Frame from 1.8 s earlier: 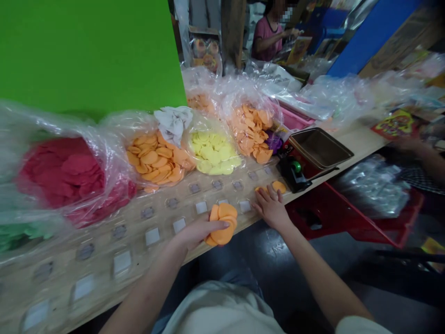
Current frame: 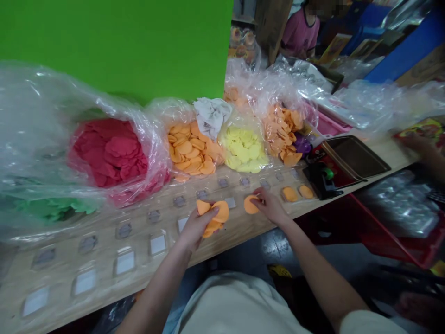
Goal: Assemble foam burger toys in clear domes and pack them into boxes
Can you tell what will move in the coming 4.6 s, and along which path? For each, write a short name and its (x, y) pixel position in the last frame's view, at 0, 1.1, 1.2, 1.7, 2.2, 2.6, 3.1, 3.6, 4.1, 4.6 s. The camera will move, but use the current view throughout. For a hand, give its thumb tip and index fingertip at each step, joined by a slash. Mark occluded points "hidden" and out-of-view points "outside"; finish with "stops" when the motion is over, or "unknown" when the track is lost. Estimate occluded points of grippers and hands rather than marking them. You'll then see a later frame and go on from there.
orange foam disc: hidden (227, 217) (232, 207) (229, 202) stops
orange foam disc: hidden hidden hidden hidden (204, 222) (194, 229) stops
orange foam disc: hidden hidden hidden hidden hidden hidden hidden hidden (109, 264) (92, 295)
stack of orange foam discs: (213, 216) (225, 233) (222, 232) (201, 232) (157, 249) (151, 260) (122, 279) (84, 302) outside (29, 332)
left hand: (222, 208)/(219, 206) (232, 233)/(226, 217) (230, 232)/(225, 217) (204, 224)/(204, 214) (173, 237)/(171, 217) (172, 241)/(175, 222) unknown
right hand: (254, 198)/(255, 192) (230, 211)/(230, 210) (235, 203)/(235, 202) (228, 204)/(226, 196) (209, 215)/(207, 207) (188, 228)/(190, 225) (183, 223)/(181, 218) (185, 234)/(183, 227) (149, 234)/(152, 226) (143, 261)/(145, 255)

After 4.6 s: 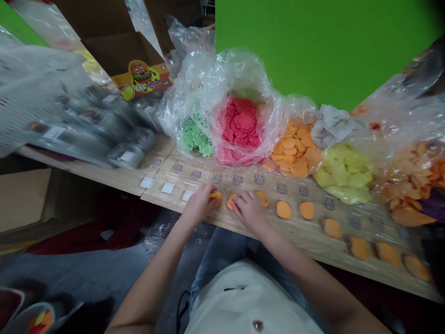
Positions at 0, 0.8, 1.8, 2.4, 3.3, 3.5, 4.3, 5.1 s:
orange foam disc: hidden hidden (225, 183) (186, 195) (188, 191) stops
orange foam disc: hidden hidden (212, 187) (170, 187) stops
left hand: (216, 199)/(218, 191) (217, 207)/(219, 192) (214, 185)/(215, 179) (164, 183)/(165, 181) (138, 182)/(137, 175) (147, 192)/(146, 186) (262, 191)/(269, 187) (325, 210)/(335, 210)
right hand: (232, 205)/(232, 202) (280, 146)/(287, 132) (223, 181)/(221, 181) (182, 192)/(179, 186) (184, 192)/(177, 190) (201, 195)/(193, 193) (364, 164)/(356, 157) (350, 166)/(364, 158)

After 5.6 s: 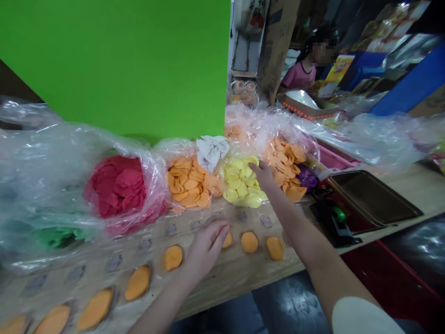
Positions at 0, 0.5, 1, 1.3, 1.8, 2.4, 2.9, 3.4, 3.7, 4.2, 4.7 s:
yellow foam slice: hidden hidden (325, 228) (316, 231) stops
yellow foam slice: hidden hidden hidden hidden hidden hidden hidden hidden (261, 241) (249, 240) (254, 238)
bunch of yellow foam slices: (252, 165) (258, 219) (281, 232) (281, 229) (278, 233) (274, 245) (250, 257) (276, 255) (256, 247) (211, 253) (227, 245)
left hand: (228, 229)/(234, 226) (255, 198)/(266, 203) (293, 235)/(291, 221) (292, 230)/(289, 217) (291, 231)/(290, 222) (294, 253)/(287, 247) (276, 256)/(270, 247) (284, 254)/(279, 246) (258, 237)/(256, 232) (216, 249)/(214, 237) (228, 248)/(227, 235)
right hand: (249, 165)/(247, 164) (262, 210)/(261, 205) (327, 224)/(322, 218) (319, 230)/(315, 225) (317, 233)/(308, 229) (299, 229)/(298, 223) (288, 241)/(286, 239) (299, 246)/(299, 234) (265, 250)/(261, 242) (252, 240)/(250, 235) (235, 241)/(233, 235)

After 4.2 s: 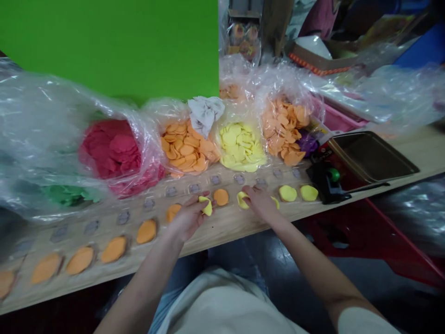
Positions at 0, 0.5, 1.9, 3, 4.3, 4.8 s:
bunch of yellow foam slices: (206, 206) (220, 200) stops
bunch of yellow foam slices: hidden hidden hidden (157, 227) (122, 246) (125, 254)
left hand: (210, 202)/(208, 193) (220, 201)/(220, 191) (204, 192)/(212, 187) (155, 214)/(170, 207) (122, 238)/(133, 228) (119, 252)/(132, 234)
right hand: (245, 198)/(243, 193) (228, 197)/(227, 193) unknown

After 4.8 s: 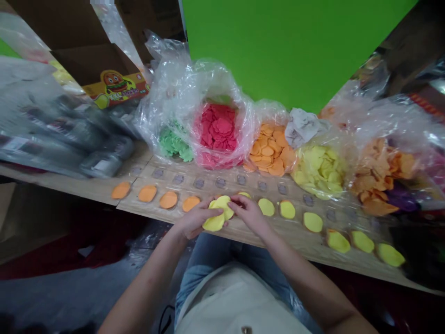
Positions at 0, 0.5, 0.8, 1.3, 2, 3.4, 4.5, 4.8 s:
yellow foam slice: hidden (209, 199) (215, 206) (217, 205) stops
bunch of yellow foam slices: (218, 213) (195, 205) (183, 202) (171, 205) (182, 213) (147, 189) (144, 192) (144, 192)
yellow foam slice: hidden hidden hidden hidden hidden hidden (300, 158) (217, 173)
left hand: (223, 210)/(225, 201) (200, 201)/(198, 195) (187, 198)/(187, 196) (180, 198)/(181, 194) (180, 216)/(185, 204) (146, 203)/(143, 189) (216, 208)/(220, 199) (136, 197)/(140, 194)
right hand: (231, 204)/(229, 201) (215, 191)/(215, 194) (213, 200)/(214, 194) (193, 197)/(193, 194) (213, 220)/(212, 208) (178, 201)/(173, 195) (293, 162)/(294, 160) (188, 206)/(188, 202)

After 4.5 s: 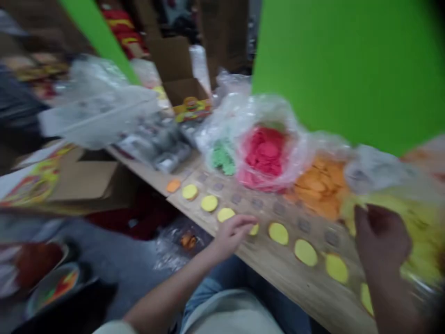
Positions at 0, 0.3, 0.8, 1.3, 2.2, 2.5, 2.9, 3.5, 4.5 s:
yellow foam slice: (362, 206) (255, 195) (166, 185) (171, 180) stops
left hand: (250, 231)/(254, 223) (183, 197)/(185, 195) (164, 184)/(165, 178) (169, 177)/(170, 173) (185, 182)/(190, 175) (257, 215)/(264, 210) (255, 157)/(261, 147) (240, 158)/(248, 149) (250, 156)/(251, 158)
right hand: (350, 207)/(351, 205) (222, 219)/(221, 215) (223, 232)/(220, 232) (223, 235)/(218, 235) (300, 205)/(296, 199) (300, 177)/(314, 169) (276, 160)/(274, 144) (263, 163)/(257, 142) (262, 151)/(266, 137)

